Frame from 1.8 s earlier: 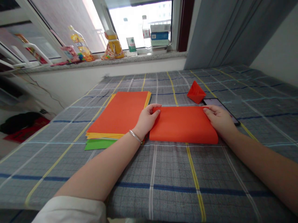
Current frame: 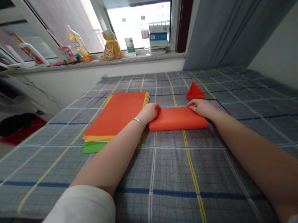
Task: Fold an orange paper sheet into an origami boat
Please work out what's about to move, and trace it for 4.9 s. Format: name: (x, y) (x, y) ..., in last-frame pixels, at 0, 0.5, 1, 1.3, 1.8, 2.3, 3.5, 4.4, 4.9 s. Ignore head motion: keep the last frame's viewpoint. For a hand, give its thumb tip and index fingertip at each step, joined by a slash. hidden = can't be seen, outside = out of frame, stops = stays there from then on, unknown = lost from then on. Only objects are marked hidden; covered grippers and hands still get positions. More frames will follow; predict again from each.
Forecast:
left hand: (156, 110)/(160, 110) (158, 110)/(160, 110) (166, 115)/(173, 113) (173, 119)/(171, 114) (178, 122)/(173, 113) (183, 127)/(176, 112) (183, 129)/(176, 111) (173, 137)/(173, 121) (174, 136)/(177, 126)
right hand: (190, 107)/(187, 107) (190, 107)/(187, 109) (190, 107)/(187, 108) (190, 107)/(187, 108) (190, 107)/(187, 108) (190, 107)/(187, 108) (175, 132)/(176, 116) (192, 133)/(183, 119) (191, 133)/(182, 123)

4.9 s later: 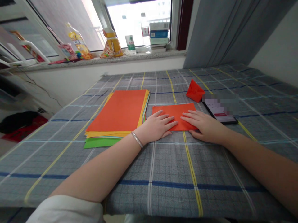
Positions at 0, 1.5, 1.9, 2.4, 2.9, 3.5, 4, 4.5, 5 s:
orange paper sheet: (176, 118) (169, 111) (174, 112) (176, 113) (173, 110) (171, 109) (174, 111) (175, 112) (179, 112)
left hand: (173, 133)/(176, 122) (168, 122)/(166, 123) (177, 125)/(174, 123) (180, 126)/(176, 126) (177, 122)/(174, 122) (172, 118)/(170, 119) (175, 120)/(172, 121) (179, 125)/(176, 124) (166, 120)/(166, 119)
right hand: (190, 130)/(182, 120) (197, 119)/(195, 118) (186, 123)/(185, 122) (185, 123)/(187, 126) (190, 120)/(192, 123) (198, 117)/(196, 117) (189, 119)/(187, 117) (184, 125)/(184, 126) (189, 121)/(189, 122)

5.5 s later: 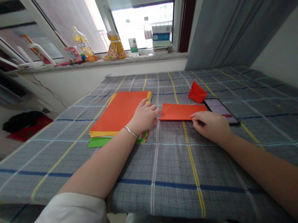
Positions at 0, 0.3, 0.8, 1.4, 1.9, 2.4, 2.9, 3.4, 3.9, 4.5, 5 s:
orange paper sheet: (183, 112) (184, 111) (180, 114) (184, 113) (183, 113) (183, 114) (184, 115) (186, 113) (186, 115) (184, 119) (182, 120)
left hand: (155, 117)/(156, 116) (167, 119)/(164, 116) (181, 126)/(176, 125) (159, 118)/(159, 118) (161, 121)/(163, 114) (162, 118)/(162, 117) (172, 118)/(175, 110) (184, 129)/(183, 121) (171, 113)/(171, 114) (168, 111)/(167, 112) (166, 112)/(164, 105)
right hand: (195, 120)/(192, 120) (192, 120)/(190, 120) (186, 125)/(185, 126) (193, 124)/(191, 126) (189, 126)/(185, 126) (197, 126)/(194, 125) (189, 128)/(182, 128) (186, 125)/(186, 125) (193, 116)/(194, 108) (195, 111)/(200, 108) (192, 117)/(194, 108)

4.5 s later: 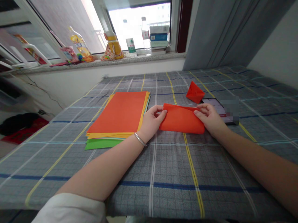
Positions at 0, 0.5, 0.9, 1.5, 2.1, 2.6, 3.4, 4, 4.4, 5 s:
left hand: (166, 111)/(166, 112) (165, 112)/(162, 106) (170, 115)/(165, 105) (168, 114)/(167, 107) (166, 112)/(167, 108) (165, 112)/(167, 110) (160, 113)/(162, 114) (161, 110)/(162, 112) (162, 111)/(163, 112) (168, 116)/(164, 114)
right hand: (193, 111)/(198, 108) (190, 116)/(192, 108) (189, 117)/(192, 104) (190, 116)/(191, 106) (192, 114)/(191, 109) (192, 114)/(190, 111) (185, 113)/(183, 113) (186, 110)/(182, 111) stops

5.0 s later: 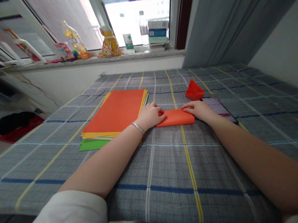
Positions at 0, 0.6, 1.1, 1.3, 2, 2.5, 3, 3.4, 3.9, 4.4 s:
right hand: (185, 109)/(181, 110) (185, 110)/(181, 110) (185, 109)/(181, 109) (185, 109)/(182, 109) (172, 131)/(167, 130) (178, 133)/(173, 131) (191, 135)/(192, 139) (194, 129)/(197, 135) (179, 127)/(176, 125) (181, 121)/(181, 123)

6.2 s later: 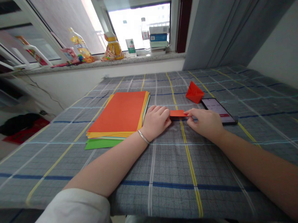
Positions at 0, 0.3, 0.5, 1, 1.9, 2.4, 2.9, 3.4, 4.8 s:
left hand: (168, 116)/(167, 118) (169, 117)/(167, 119) (171, 120)/(170, 120) (175, 122)/(173, 122) (166, 120)/(166, 119) (162, 119)/(163, 117) (161, 118)/(162, 117) (171, 119)/(167, 119) (161, 111)/(161, 110)
right hand: (191, 117)/(187, 115) (187, 118)/(185, 112) (182, 120)/(180, 118) (179, 121)/(180, 123) (184, 119)/(182, 119) (185, 119)/(183, 119) (188, 118)/(185, 117) (187, 118)/(184, 117) (189, 113)/(188, 111)

